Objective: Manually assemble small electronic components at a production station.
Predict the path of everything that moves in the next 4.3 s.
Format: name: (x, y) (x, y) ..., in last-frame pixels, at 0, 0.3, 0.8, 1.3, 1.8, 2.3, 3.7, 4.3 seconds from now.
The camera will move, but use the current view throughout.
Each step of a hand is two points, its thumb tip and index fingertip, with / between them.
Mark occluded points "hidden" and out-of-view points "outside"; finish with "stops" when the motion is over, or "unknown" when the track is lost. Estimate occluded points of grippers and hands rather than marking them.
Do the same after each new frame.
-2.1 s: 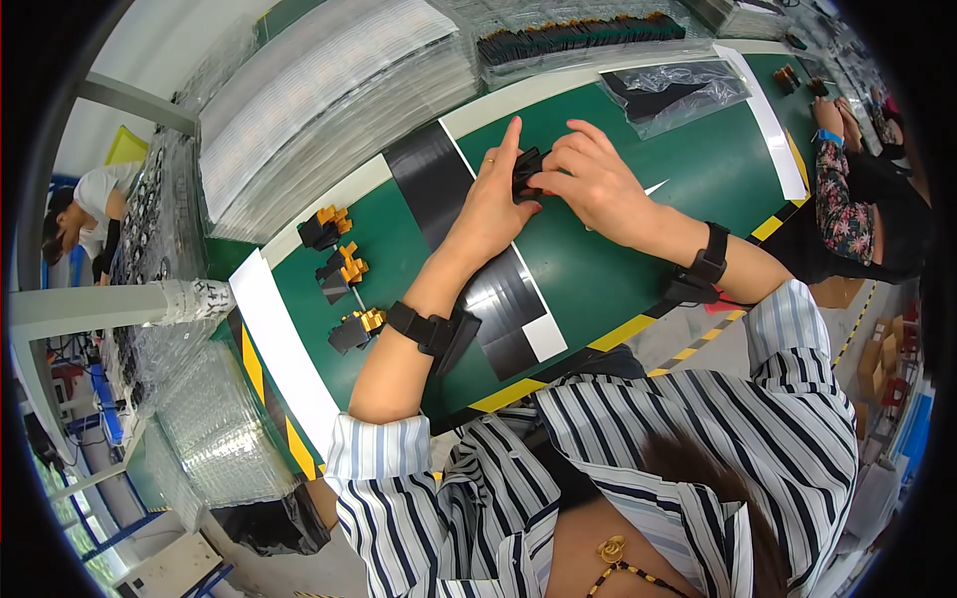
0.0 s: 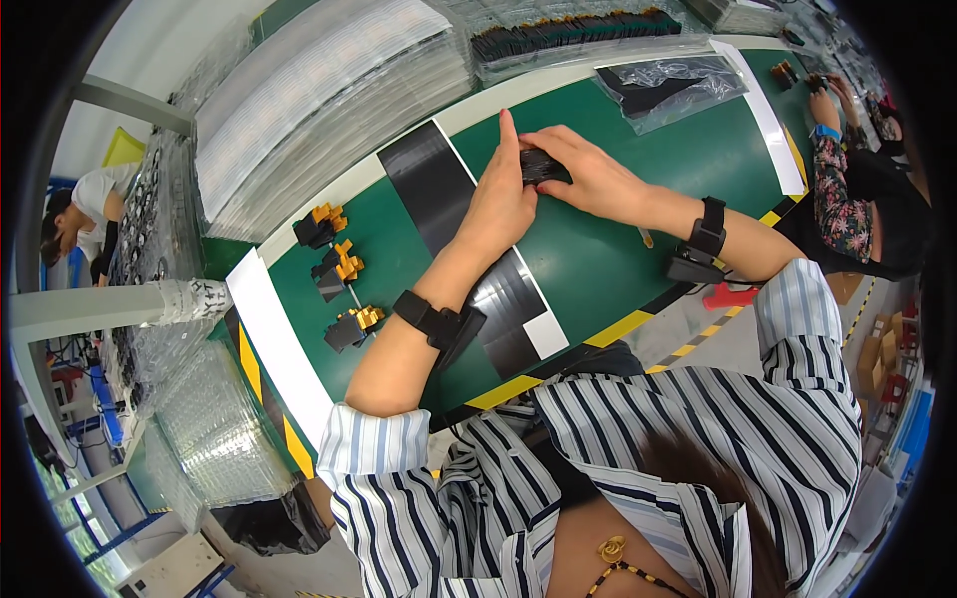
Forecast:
stack of black flex components with orange connectors: (543, 167) (537, 172) (472, 258) (428, 329) (415, 341) (399, 341) (375, 401) (405, 374)
left hand: (530, 188)/(502, 114) (528, 190)/(481, 133) (484, 281)/(423, 210) (440, 349)/(373, 309) (439, 351)/(354, 322) (411, 373)/(366, 348) (359, 407)/(354, 403) (395, 388)/(396, 356)
right hand: (546, 190)/(520, 141) (549, 190)/(508, 140) (501, 274)/(449, 234) (445, 350)/(400, 298) (445, 344)/(391, 318) (413, 349)/(398, 321) (480, 353)/(455, 334) (409, 380)/(411, 348)

